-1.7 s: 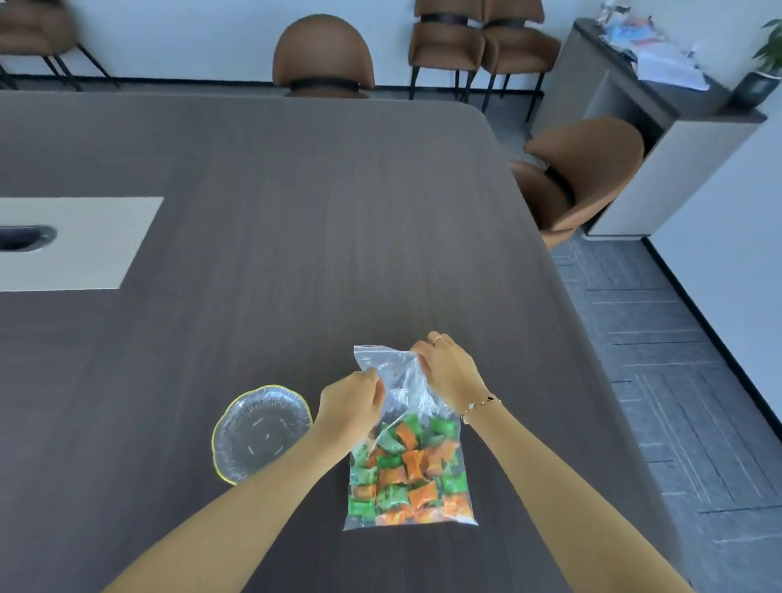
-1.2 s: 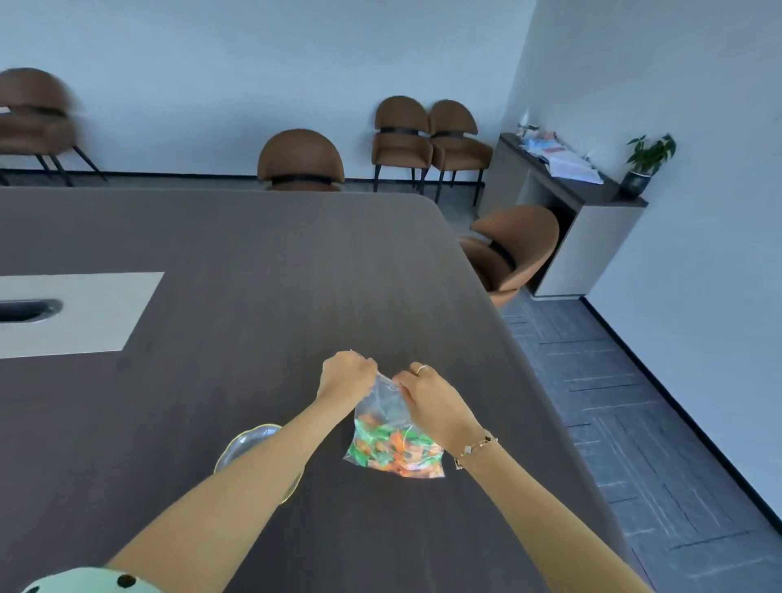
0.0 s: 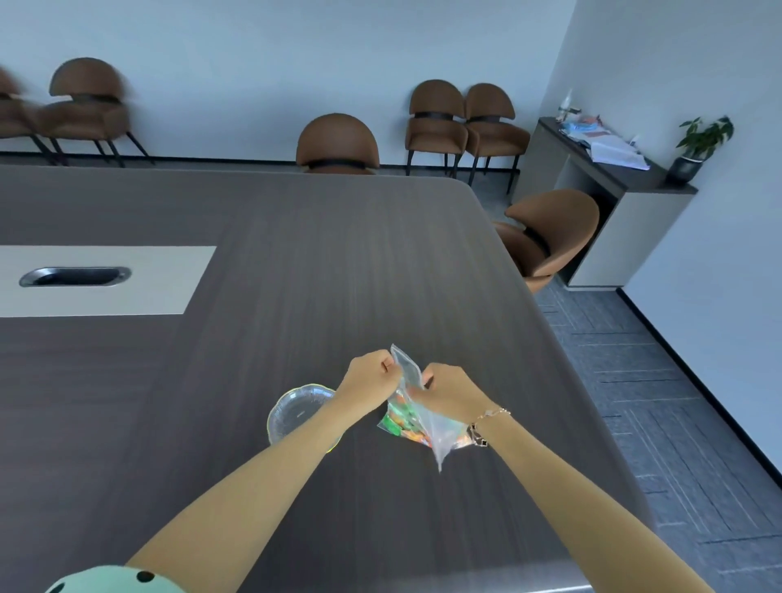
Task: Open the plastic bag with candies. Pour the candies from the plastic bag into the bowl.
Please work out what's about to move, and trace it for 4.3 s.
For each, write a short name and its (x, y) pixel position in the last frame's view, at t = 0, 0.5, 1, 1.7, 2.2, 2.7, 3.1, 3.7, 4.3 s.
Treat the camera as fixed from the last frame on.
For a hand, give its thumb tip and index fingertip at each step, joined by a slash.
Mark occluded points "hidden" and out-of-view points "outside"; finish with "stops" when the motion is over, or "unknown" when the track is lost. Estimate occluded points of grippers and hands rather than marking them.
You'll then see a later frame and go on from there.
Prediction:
clear plastic zip bag: (422, 416) (419, 405) (422, 400) (415, 406) (389, 391) (339, 426) (323, 435) (304, 430) (302, 429)
orange and green candies: (413, 427) (423, 425) (424, 433) (414, 432) (386, 453) (351, 475) (323, 477) (307, 460) (299, 461)
left hand: (392, 366)/(389, 380) (384, 412)/(371, 425) (379, 401)/(362, 409) (347, 466)/(357, 469) (369, 499)/(348, 414) (336, 497)/(325, 447) (317, 486)/(305, 455) (303, 477)/(293, 470) (303, 482)/(289, 463)
right hand: (411, 386)/(423, 395) (439, 368)/(453, 362) (457, 354)/(461, 346) (438, 426)/(429, 415) (407, 383)/(398, 395) (355, 414)/(351, 432) (318, 433)/(319, 450) (305, 478)/(326, 421) (320, 470)/(315, 435)

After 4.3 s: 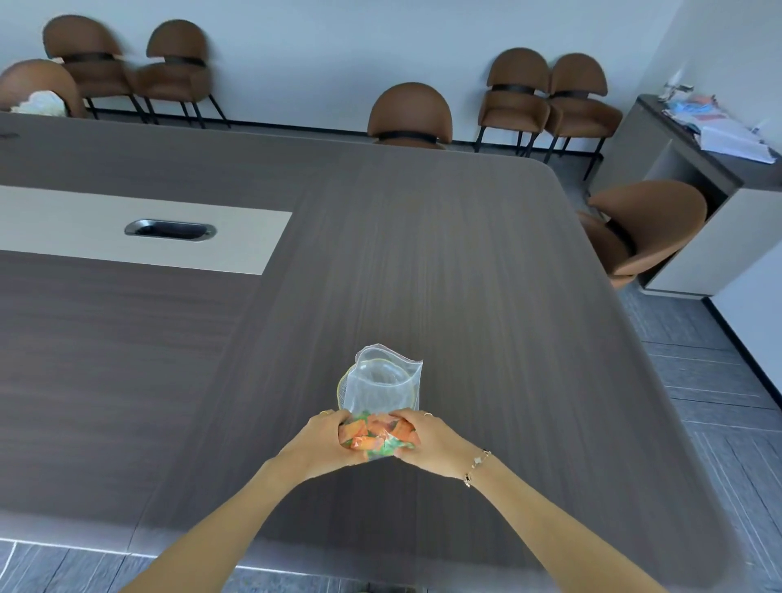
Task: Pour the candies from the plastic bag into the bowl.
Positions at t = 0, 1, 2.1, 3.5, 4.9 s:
clear plastic zip bag: (380, 403) (378, 398) (375, 386) (376, 361) (289, 379)
orange and green candies: (378, 434) (378, 398) stops
left hand: (381, 455)/(365, 434) (373, 421)/(369, 389) (329, 373)/(333, 384) (330, 325)/(332, 336) (230, 432)/(246, 394)
right hand: (396, 446)/(390, 411) (406, 402)/(396, 383) (414, 365)/(415, 372) (422, 314)/(421, 323) (315, 432)/(315, 424)

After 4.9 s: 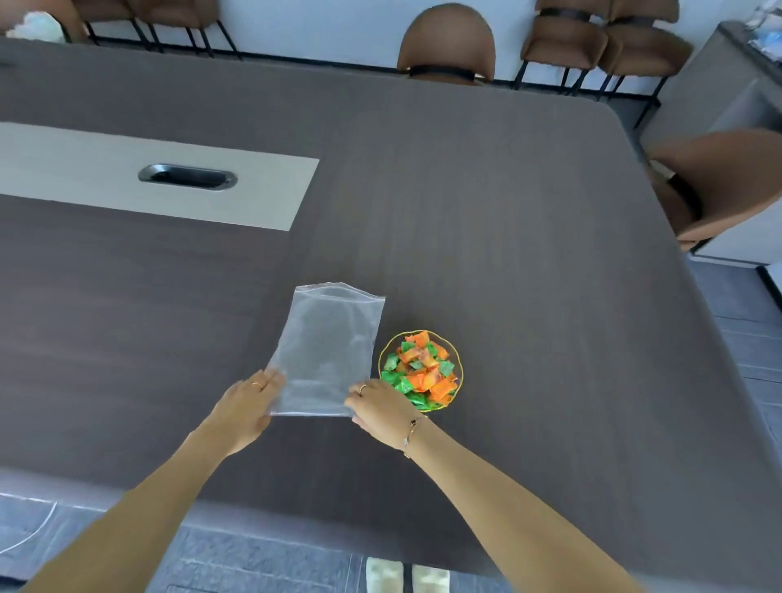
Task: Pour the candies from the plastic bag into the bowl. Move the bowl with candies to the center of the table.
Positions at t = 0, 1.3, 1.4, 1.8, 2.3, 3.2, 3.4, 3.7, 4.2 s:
yellow-rimmed glass bowl: (420, 370) (420, 370) (420, 370) (419, 374) (447, 325) (472, 202) (468, 204) (468, 211) (469, 211)
orange and green candies: (419, 370) (419, 370) (419, 370) (419, 373) (449, 324) (474, 198) (471, 201) (470, 208) (471, 208)
left hand: (267, 407)/(281, 366) (381, 354)/(380, 337) (382, 358)/(379, 339) (379, 364)/(390, 346) (406, 315)/(417, 298) (447, 191)/(447, 183) (444, 193)/(447, 187) (443, 202)/(447, 197) (447, 200)/(446, 194)
right hand: (358, 412)/(357, 402) (467, 359)/(468, 346) (461, 362)/(461, 350) (462, 370)/(455, 356) (495, 321)/(487, 308) (505, 195)/(499, 196) (500, 200)/(495, 201) stops

